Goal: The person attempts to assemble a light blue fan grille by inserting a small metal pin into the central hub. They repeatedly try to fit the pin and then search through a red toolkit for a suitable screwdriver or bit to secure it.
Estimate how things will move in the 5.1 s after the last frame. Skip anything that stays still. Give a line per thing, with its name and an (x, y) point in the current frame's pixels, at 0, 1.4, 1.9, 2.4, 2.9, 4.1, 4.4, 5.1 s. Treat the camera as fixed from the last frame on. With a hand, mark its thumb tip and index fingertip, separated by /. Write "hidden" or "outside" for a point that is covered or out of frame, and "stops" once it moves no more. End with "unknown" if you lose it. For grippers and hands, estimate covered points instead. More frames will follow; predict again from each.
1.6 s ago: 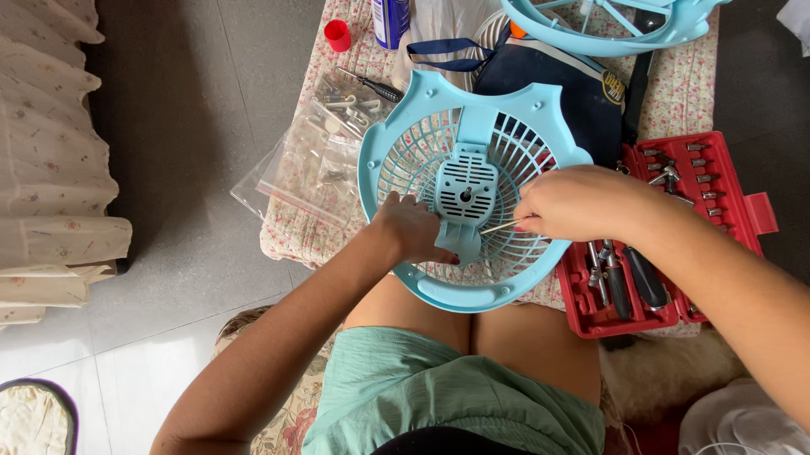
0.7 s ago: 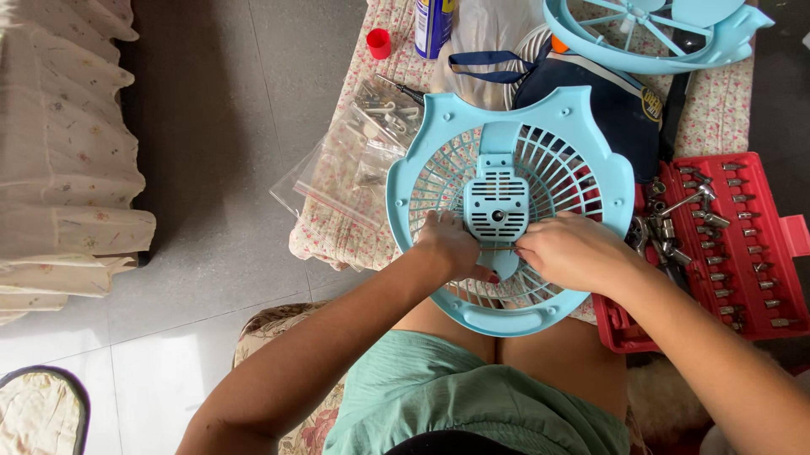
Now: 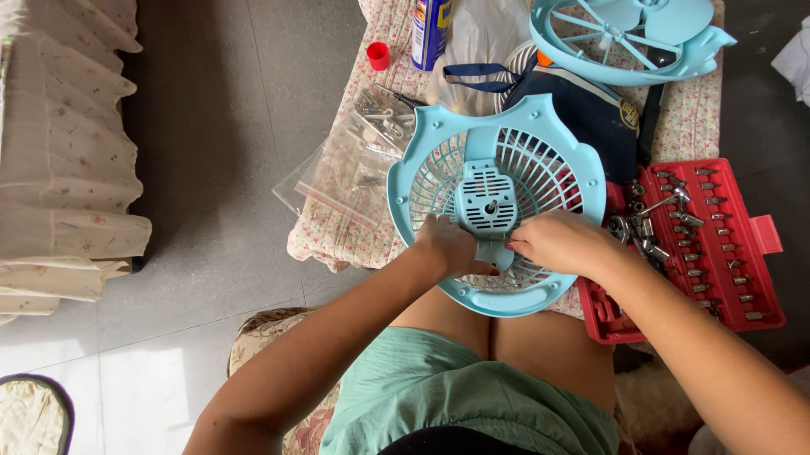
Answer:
small metal hex key: (509, 243) (492, 249) (492, 251) (495, 250) (495, 252) (516, 220) (535, 216) (516, 252)
left hand: (495, 280)/(459, 256) (465, 250)/(478, 247) (458, 253)/(462, 255) (465, 253)/(466, 255) (466, 259)/(467, 262) (512, 251)/(511, 229) (442, 219)/(417, 187) (409, 188)/(396, 164)
right hand: (511, 246)/(522, 250) (492, 267)/(498, 264) (494, 266)/(498, 266) (500, 263)/(502, 263) (503, 272)/(507, 270) (529, 228)/(523, 220) (543, 212)/(531, 208) (512, 257)/(513, 247)

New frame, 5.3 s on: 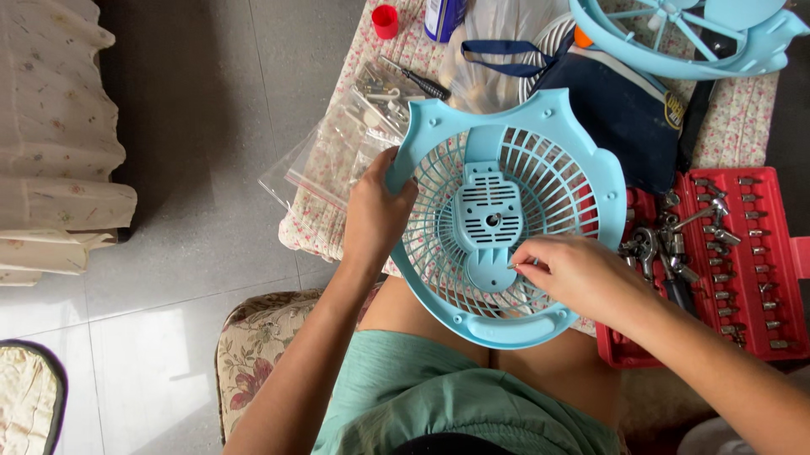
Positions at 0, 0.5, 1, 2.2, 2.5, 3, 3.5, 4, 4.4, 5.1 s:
small metal hex key: (521, 263) (500, 278) (491, 281) (495, 283) (496, 283) (496, 281) (493, 282) (496, 274) (499, 266) (482, 262)
left hand: (410, 182)/(396, 152) (411, 177)/(398, 144) (411, 173)/(399, 141) (414, 174)/(405, 142) (415, 175)/(404, 143) (415, 174)/(405, 141) (416, 174)/(405, 142) (419, 175)/(409, 142) (427, 171)/(408, 126) (477, 278)/(466, 278)
right hand: (521, 269)/(520, 261) (504, 279)/(513, 275) (494, 284)/(506, 275) (506, 283)/(501, 282) (502, 288)/(494, 281) (496, 284)/(500, 275) (498, 287)/(504, 277) (506, 293)/(501, 285) (507, 273)/(504, 266) (496, 260)/(487, 254)

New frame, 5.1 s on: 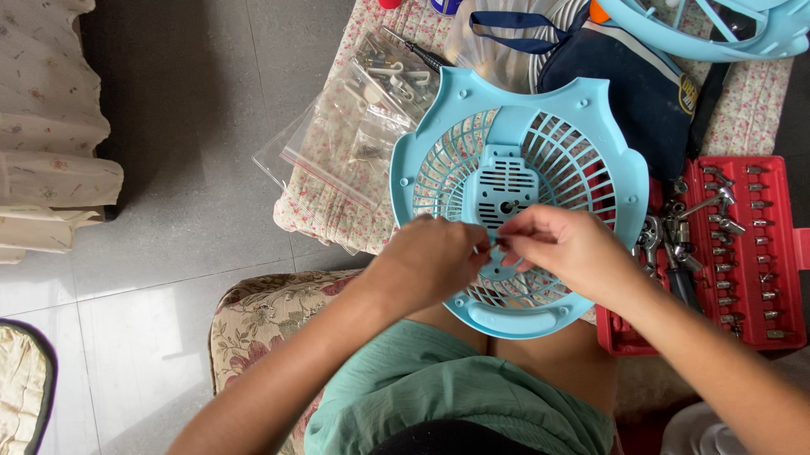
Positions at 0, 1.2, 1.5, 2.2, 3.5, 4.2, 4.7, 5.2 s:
light blue fan grille with motor housing: (519, 203) (519, 203) (519, 203) (519, 203) (495, 200) (494, 198) (501, 198) (514, 198)
small metal hex key: (494, 245) (493, 255) (491, 256) (490, 256) (501, 269) (512, 205) (507, 268) (507, 252)
left hand: (489, 262)/(476, 261) (466, 235)/(461, 240) (465, 234)/(460, 238) (462, 236)/(460, 239) (488, 284)/(475, 284) (518, 234)/(502, 234) (400, 190)/(367, 143) (411, 168)/(394, 128)
right hand: (508, 244)/(498, 237) (505, 269)/(512, 270) (504, 271)/(513, 270) (500, 269)/(510, 268) (520, 271)/(519, 264) (528, 218)/(519, 204) (513, 268)/(519, 263) (514, 281)/(518, 270)

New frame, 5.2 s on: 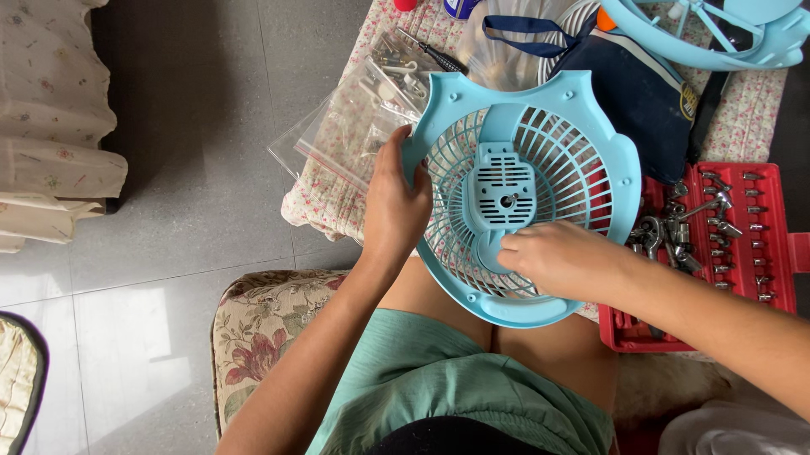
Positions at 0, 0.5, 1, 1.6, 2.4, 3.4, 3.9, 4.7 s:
small metal hex key: (511, 248) (511, 231) (511, 211) (494, 248) (495, 234) (481, 249) (480, 265) (517, 197)
left hand: (420, 165)/(405, 126) (437, 154)/(432, 110) (511, 261)/(495, 203) (478, 249)/(464, 249) (442, 203)/(443, 183) (443, 212)/(458, 192) (444, 213)/(458, 195) (513, 228)/(499, 223)
right hand: (518, 278)/(522, 268) (527, 269)/(520, 267) (522, 219)/(514, 208) (501, 258)/(501, 248) (501, 251)/(505, 262) (498, 262)/(510, 254) (522, 267)/(511, 260) (526, 209)/(516, 201)

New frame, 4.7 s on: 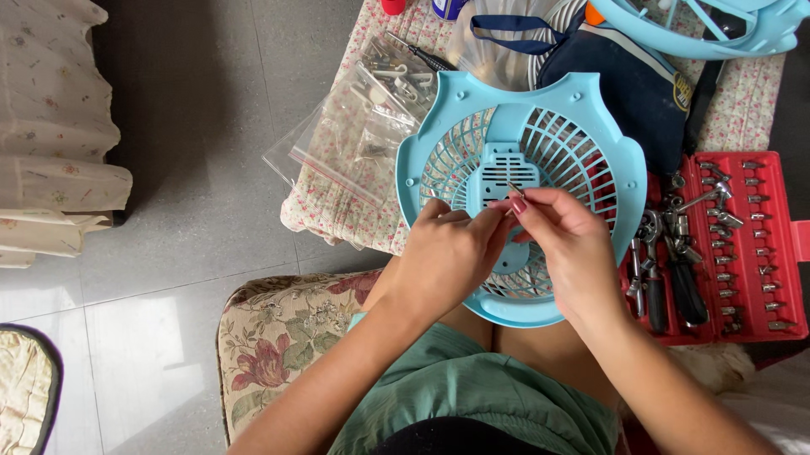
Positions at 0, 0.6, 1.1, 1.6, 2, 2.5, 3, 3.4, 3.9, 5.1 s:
light blue fan grille with motor housing: (520, 200) (528, 194) (533, 192) (541, 189) (537, 195) stops
small metal hex key: (514, 196) (515, 262) (514, 246) (512, 229) (511, 214) (504, 217) (494, 228) (502, 238) (492, 240) (519, 203)
left hand: (511, 228)/(497, 223) (445, 210)/(431, 160) (435, 211)/(405, 168) (441, 201)/(412, 154) (466, 203)/(439, 148) (491, 236)/(486, 230) (465, 198)/(456, 182) (443, 200)/(409, 142) (437, 206)/(406, 149) (514, 236)/(491, 237)
right hand: (524, 208)/(514, 199) (519, 265)/(520, 258) (528, 266)/(525, 263) (524, 269)/(520, 268) (529, 222)/(521, 208) (523, 195)/(512, 189) (507, 249)/(508, 247) (509, 261)/(519, 259) (507, 260)/(520, 258) (532, 209)/(523, 198)

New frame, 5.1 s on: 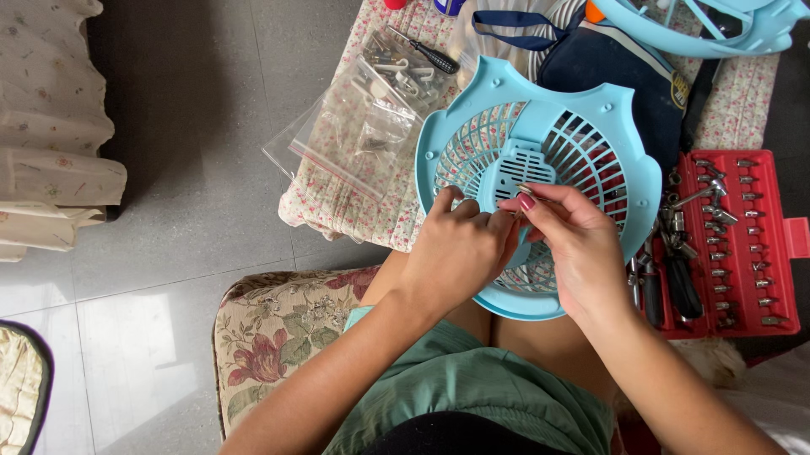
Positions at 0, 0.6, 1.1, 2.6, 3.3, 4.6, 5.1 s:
light blue fan grille with motor housing: (537, 190) (541, 191) (541, 191) (561, 165) (552, 144) (568, 173) (569, 173)
small metal hex key: (521, 198) (513, 259) hidden hidden hidden hidden hidden
left hand: (516, 231)/(494, 232) (438, 199)/(419, 155) (431, 202)/(411, 155) (463, 158)/(470, 146) (483, 180)/(445, 121) (492, 235)/(459, 172) (492, 236)/(459, 172)
right hand: (534, 205)/(525, 194) (517, 262)/(525, 258) (527, 264)/(520, 261) (569, 286)/(574, 257) (590, 204)/(590, 185) (591, 286)/(594, 255) (589, 287)/(593, 258)

